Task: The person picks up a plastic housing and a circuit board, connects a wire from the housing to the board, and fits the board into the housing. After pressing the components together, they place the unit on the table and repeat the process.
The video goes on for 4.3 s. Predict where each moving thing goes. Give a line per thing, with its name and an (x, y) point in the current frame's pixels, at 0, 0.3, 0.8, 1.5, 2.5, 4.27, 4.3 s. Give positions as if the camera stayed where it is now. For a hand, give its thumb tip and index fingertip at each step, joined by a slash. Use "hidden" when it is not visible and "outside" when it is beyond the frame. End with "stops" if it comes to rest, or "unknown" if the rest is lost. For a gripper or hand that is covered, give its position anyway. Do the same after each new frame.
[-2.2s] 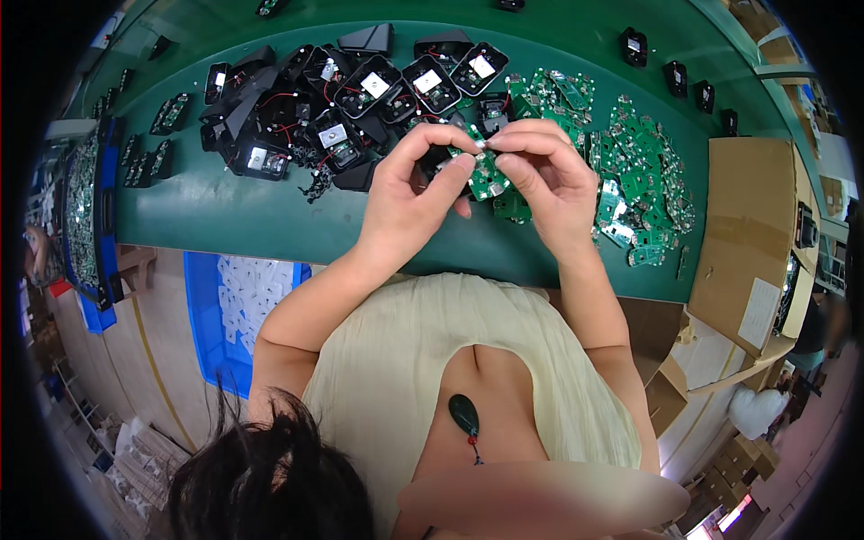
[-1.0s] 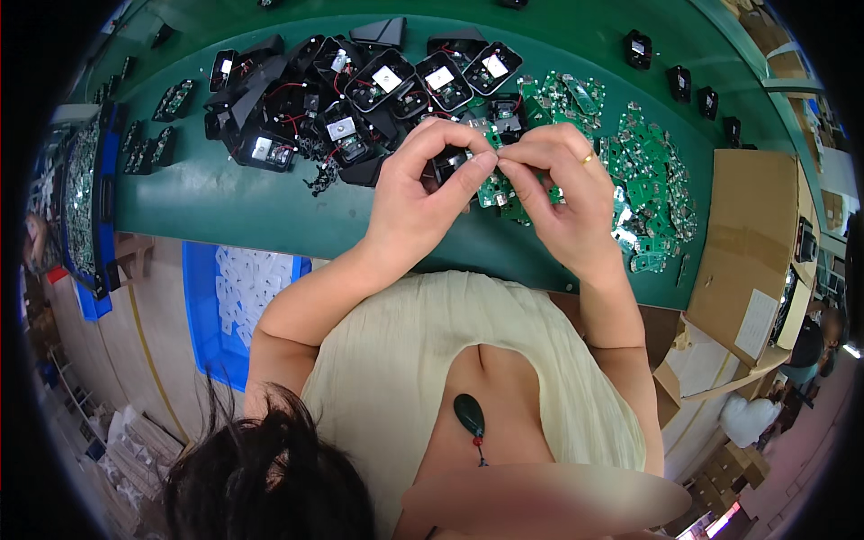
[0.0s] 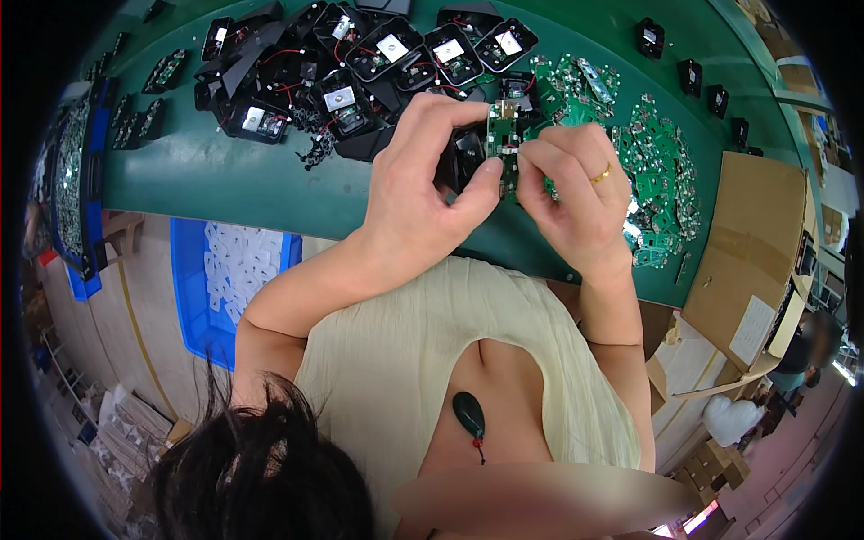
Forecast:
black plastic housing: (463, 155) (465, 156) (467, 162) (459, 140) (482, 147) outside outside
green circuit board: (504, 142) (505, 138) (501, 137) (502, 126) (474, 187) outside outside
left hand: (491, 164)/(486, 111) (492, 160)/(489, 109) (489, 168)/(488, 113) (496, 158)/(486, 95) (473, 161)/(483, 121) outside outside
right hand: (528, 164)/(534, 148) (530, 167)/(532, 146) (525, 167)/(523, 149) (526, 159)/(562, 117) (495, 200)/(493, 183) outside outside

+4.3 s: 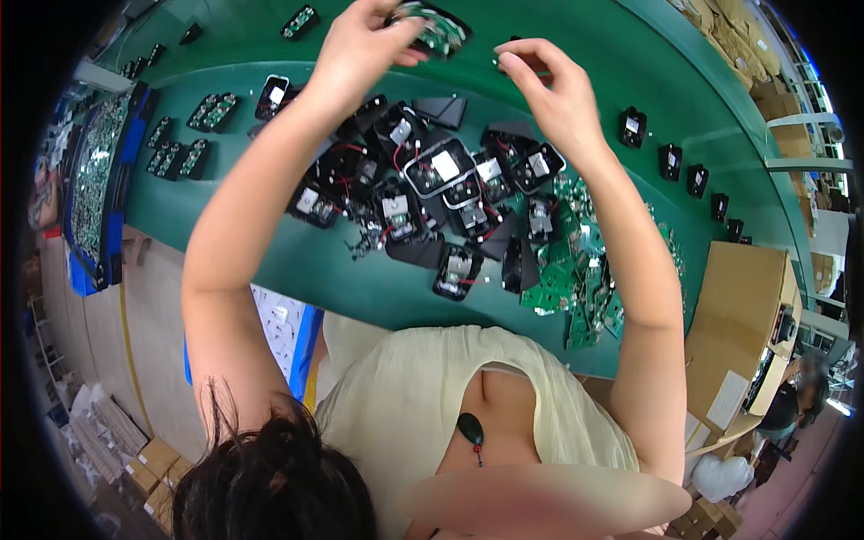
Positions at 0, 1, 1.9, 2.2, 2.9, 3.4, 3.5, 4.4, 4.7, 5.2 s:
black plastic housing: (435, 30) (372, 12) (342, 16) stops
green circuit board: (431, 31) hidden (343, 15) stops
black plastic housing: hidden (409, 39) (412, 98) (364, 175) (562, 251) (504, 293) (495, 295) (523, 296) (520, 305) (491, 269)
green circuit board: hidden hidden hidden hidden hidden hidden hidden (551, 259) (542, 272) (537, 296)
black plastic housing: (514, 51) (516, 49) (539, 56) (695, 158) (687, 172) stops
left hand: (427, 27)/(422, 14) (400, 19)/(425, 5) (403, 93)/(418, 82) (368, 157)/(384, 149) (550, 242)/(555, 229) (503, 288)/(516, 277) (499, 282)/(508, 275) (530, 284)/(539, 272) (523, 288)/(528, 277) (506, 258)/(506, 247)
right hand: (505, 61)/(506, 50) (510, 61)/(505, 56) (565, 64)/(565, 55) (705, 167)/(709, 157) (552, 293)/(573, 257) (613, 221)/(617, 214) (606, 201)/(619, 192) (564, 283)/(564, 276) (550, 272)/(553, 257) (561, 312)/(564, 297)

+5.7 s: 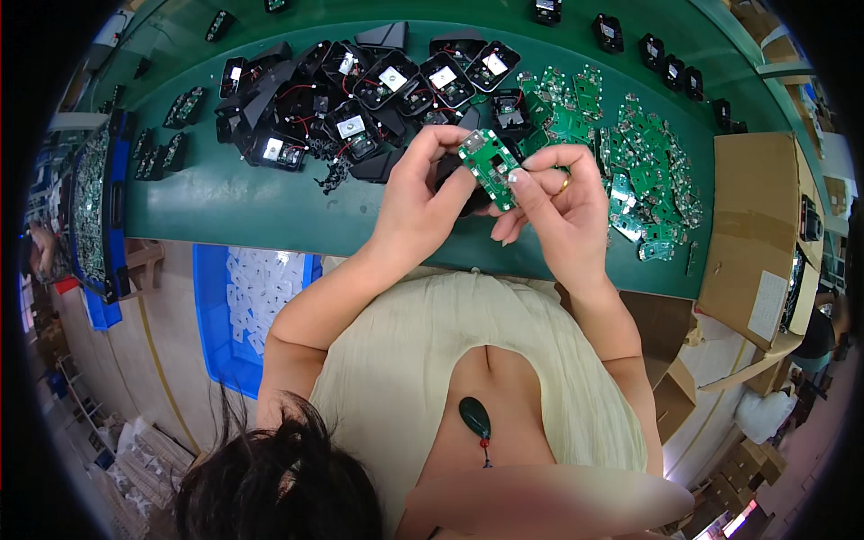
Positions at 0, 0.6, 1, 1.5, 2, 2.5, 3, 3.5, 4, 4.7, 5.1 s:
black plastic housing: (459, 178) (451, 197) (450, 185) (454, 170) (465, 169) (459, 177) (459, 179) (458, 184) (454, 169) (467, 191) (458, 176)
green circuit board: (491, 169) (490, 192) (486, 190) (491, 178) (503, 178) (489, 173) (490, 170) (485, 168) (488, 152) (504, 205) (468, 205)
left hand: (473, 166)/(474, 143) (484, 183)/(482, 178) (476, 178)/(484, 153) (496, 164)/(488, 158) (494, 167)/(496, 149) (473, 181)/(472, 153) (478, 182)/(476, 149) (473, 183)/(470, 153) (474, 175)/(465, 128) (462, 197)/(473, 153) (460, 178)/(467, 149)
right hand: (518, 176)/(530, 165) (498, 193)/(498, 178) (512, 176)/(520, 173) (512, 176)/(521, 164) (512, 155)/(518, 148) (511, 183)/(512, 171) (507, 198)/(508, 179) (499, 195)/(497, 174) (480, 190)/(502, 142) (492, 221)/(516, 144) (468, 225)/(474, 183)

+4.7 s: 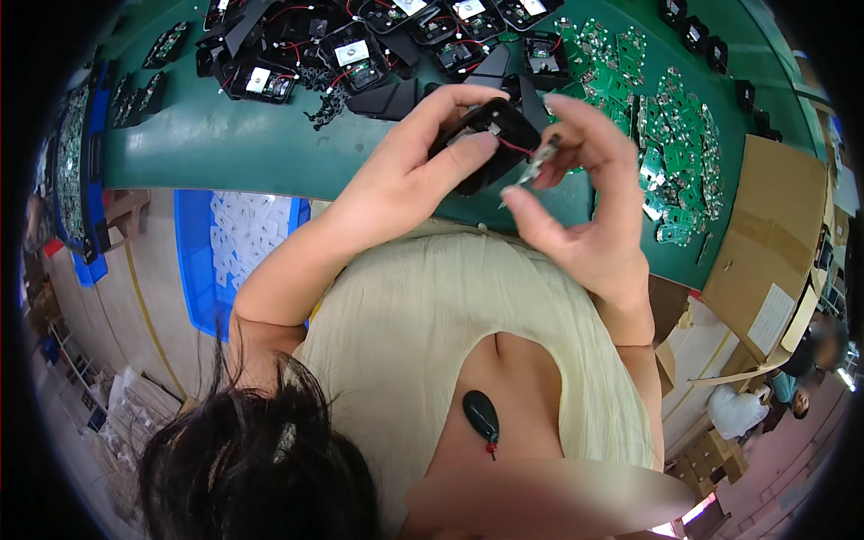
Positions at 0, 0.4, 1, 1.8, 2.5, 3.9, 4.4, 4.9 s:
black plastic housing: (489, 140) (480, 121) (501, 114) (510, 114) outside outside outside outside
green circuit board: (536, 165) (490, 157) (518, 129) (508, 115) outside outside outside outside
black plastic housing: hidden hidden hidden hidden outside (410, 30) (361, 121) (415, 112)
left hand: (485, 147)/(503, 97) (485, 124)/(495, 91) (476, 105)/(498, 82) (496, 105)/(492, 68) outside (396, 21)/outside (368, 109)/(376, 68) (411, 96)/(418, 69)
right hand: (519, 181)/(568, 96) (489, 181)/(507, 134) (520, 146)/(527, 131) (521, 129)/(550, 67) outside outside outside (613, 29)/(634, 32)

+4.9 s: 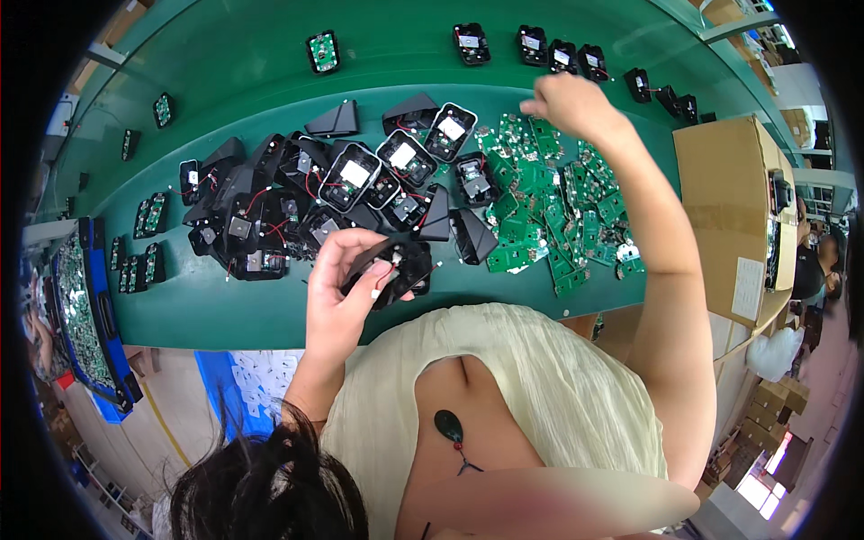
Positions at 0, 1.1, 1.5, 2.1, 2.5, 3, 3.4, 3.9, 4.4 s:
black plastic housing: (389, 270) (444, 217) (448, 222) (456, 242) (456, 255) (450, 260) (439, 250) (463, 238) (452, 238)
green circuit board: hidden hidden (495, 229) (480, 232) (478, 234) (472, 251) (472, 256) hidden hidden
left hand: (383, 264)/(380, 241) (449, 207)/(447, 202) (455, 210)/(450, 206) (458, 226)/(461, 215) (470, 241)/(472, 223) (464, 244)/(450, 205) (463, 246)/(458, 232) (484, 247)/(476, 235) (476, 244)/(476, 234)
right hand: (523, 108)/(541, 100) (551, 133)/(556, 129) (538, 224)/(520, 221) (515, 228)/(503, 227) (499, 243)/(507, 217) (491, 245)/(484, 236) (481, 243)/(484, 234) (504, 242)/(500, 236) (487, 230)/(486, 227)

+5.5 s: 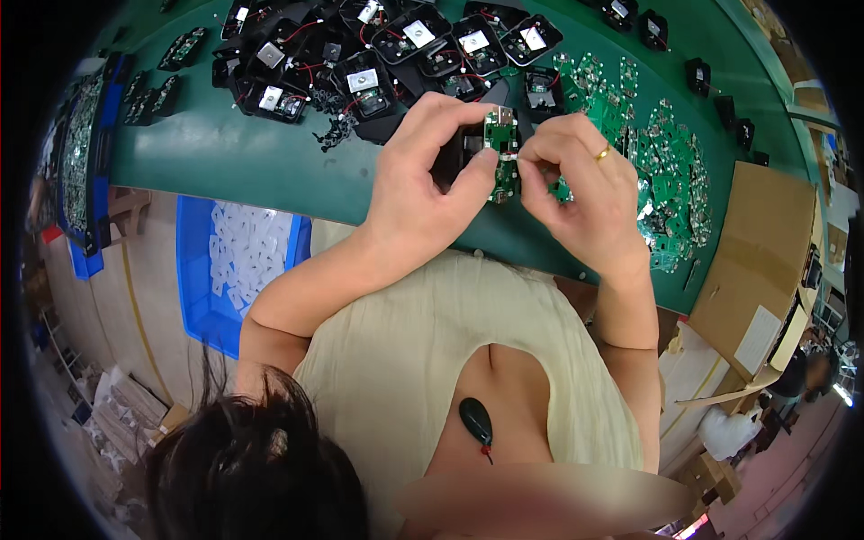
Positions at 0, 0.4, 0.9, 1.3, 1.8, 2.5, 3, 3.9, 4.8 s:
black plastic housing: (462, 155) (463, 162) (462, 160) (460, 157) (473, 167) (452, 147) (462, 152) (455, 138) (471, 135)
green circuit board: (501, 153) (501, 156) (499, 153) (498, 148) (510, 157) (488, 142) (499, 148) (489, 123) (484, 171)
left hand: (487, 156)/(491, 119) (487, 162)/(492, 124) (489, 160)/(490, 124) (486, 155)/(488, 118) (494, 167)/(498, 124) (476, 152)/(484, 115) (489, 153)/(492, 112) (479, 141)/(480, 86) (474, 123)/(488, 119)
right hand: (530, 161)/(538, 151) (528, 174)/(531, 157) (526, 179)/(525, 153) (524, 161)/(526, 149) (526, 163)/(533, 166) (511, 145)/(519, 144) (504, 149)/(526, 134) (485, 170)/(519, 121) (499, 210)/(518, 157)

